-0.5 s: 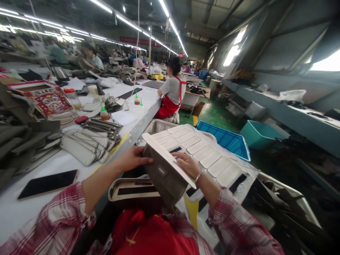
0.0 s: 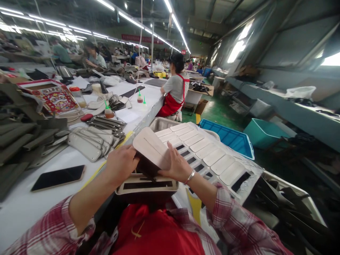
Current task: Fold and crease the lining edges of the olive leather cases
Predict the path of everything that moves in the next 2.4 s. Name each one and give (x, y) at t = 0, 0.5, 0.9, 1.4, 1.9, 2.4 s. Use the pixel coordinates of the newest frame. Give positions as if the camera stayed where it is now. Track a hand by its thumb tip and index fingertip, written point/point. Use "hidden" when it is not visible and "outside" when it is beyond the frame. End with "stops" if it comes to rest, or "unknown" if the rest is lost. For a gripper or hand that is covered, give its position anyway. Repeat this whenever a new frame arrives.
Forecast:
cream lining panel with olive divider: (153, 150) (152, 170) (137, 180) (139, 185) (145, 183) (146, 181)
olive leather case: (147, 193) (149, 191) (136, 192) (136, 193) (146, 192) (152, 191)
left hand: (137, 155)/(135, 154) (137, 177)/(137, 175) (117, 178)/(117, 172) (124, 182)/(121, 171) (152, 206)/(153, 192) (153, 200)/(165, 183)
right hand: (160, 173)/(169, 141) (169, 176)/(165, 154) (159, 183)/(146, 169) (160, 194)/(146, 176) (160, 184)/(154, 171) (177, 183)/(172, 177)

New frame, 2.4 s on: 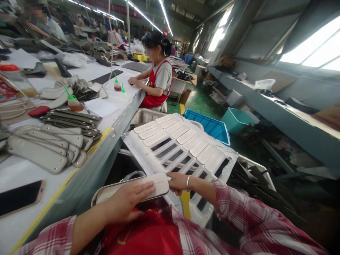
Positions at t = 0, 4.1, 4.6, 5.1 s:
left hand: (141, 212)/(154, 189) (101, 195)/(92, 210) stops

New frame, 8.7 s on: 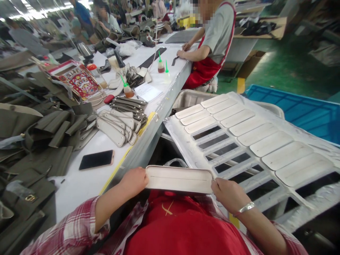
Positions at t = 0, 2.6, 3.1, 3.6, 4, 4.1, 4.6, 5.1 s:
cream lining panel with olive divider: (179, 179) (173, 180) (171, 182) (170, 182) (170, 181) (169, 180) (171, 179) (175, 180)
olive leather case: (178, 193) (175, 194) (170, 171) (170, 170) (170, 169) (169, 169) (171, 168) (174, 194)
left hand: (145, 175)/(144, 179) (157, 176)/(151, 179) (199, 193)/(207, 185) (199, 192)/(205, 187) (201, 191)/(205, 186) (201, 190)/(205, 186) (196, 191)/(203, 181) (146, 175)/(142, 178)
right hand: (215, 181)/(217, 192) (213, 178)/(216, 193) (216, 183)/(217, 194) (214, 178)/(217, 193) (209, 180)/(216, 188) (208, 180)/(215, 186) (204, 181)/(214, 183) (204, 181)/(217, 192)

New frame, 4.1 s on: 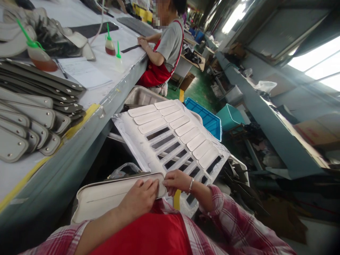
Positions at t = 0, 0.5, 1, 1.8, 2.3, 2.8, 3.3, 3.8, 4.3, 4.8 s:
cream lining panel with olive divider: (119, 196) (121, 193) (127, 194) (128, 198) (128, 200) (131, 200) (130, 201) (128, 197) (126, 197) (122, 199)
olive leather case: (119, 181) (121, 179) (126, 211) (130, 215) (130, 215) (133, 215) (132, 215) (132, 210) (141, 179) (128, 182)
left hand: (155, 195)/(158, 188) (151, 200)/(158, 186) (79, 202)/(71, 208) (139, 185)/(146, 173) (149, 184)/(150, 185) (145, 188)/(152, 186) (143, 186)/(149, 185) (142, 186)/(149, 179) (123, 187)/(135, 184) (115, 188)/(129, 184)
right hand: (162, 184)/(166, 186) (158, 184)/(166, 183) (158, 185)/(168, 190) (162, 178)/(159, 173) (161, 176)/(157, 179) (161, 179)/(157, 181) (161, 182)/(154, 181) (153, 177)/(156, 179) (149, 179)/(144, 176) (133, 182)/(129, 178)

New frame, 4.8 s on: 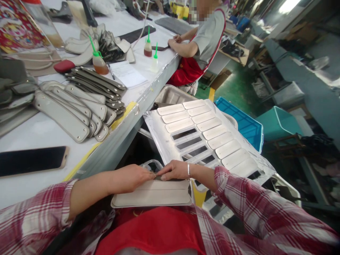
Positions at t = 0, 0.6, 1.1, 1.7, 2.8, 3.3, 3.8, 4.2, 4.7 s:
cream lining panel with olive divider: (151, 193) (148, 192) (147, 190) (147, 193) (149, 192) (147, 192) (144, 192) (144, 192) (144, 196)
olive leather case: (157, 178) (155, 178) (153, 177) (151, 178) (142, 205) (139, 204) (138, 203) (140, 204) (140, 207)
left hand: (146, 180)/(158, 180) (134, 179)/(142, 184) (125, 177)/(132, 180) (122, 185)/(129, 182) (120, 185)/(128, 172) (126, 206)/(113, 167) (126, 202)/(122, 178) (122, 197)/(129, 186) (125, 188)/(125, 186)
right hand: (162, 180)/(157, 174) (145, 179)/(142, 175) (138, 179)/(136, 175) (127, 179)/(126, 177) (127, 182)/(131, 172) (127, 176)/(133, 175) (131, 176)/(135, 176) (130, 173)/(135, 174) (126, 176)/(132, 178)

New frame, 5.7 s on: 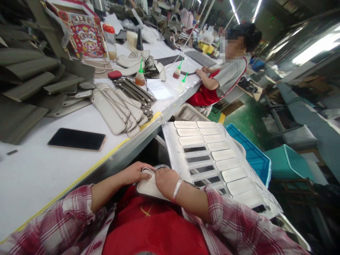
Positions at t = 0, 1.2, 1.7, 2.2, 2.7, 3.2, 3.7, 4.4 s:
cream lining panel with olive divider: (161, 188) (164, 191) (166, 192) (166, 190) (167, 191) (168, 189) (169, 190) (170, 192)
olive leather case: (157, 199) (159, 202) (161, 205) (162, 204) (161, 203) (157, 200) (158, 200) (167, 205)
right hand: (158, 177)/(158, 174) (164, 180)/(163, 179) (164, 180)/(166, 178) (169, 181)/(169, 180) (167, 209)/(166, 178) (157, 202)/(163, 173) (156, 203)/(166, 167) (177, 190)/(173, 174)

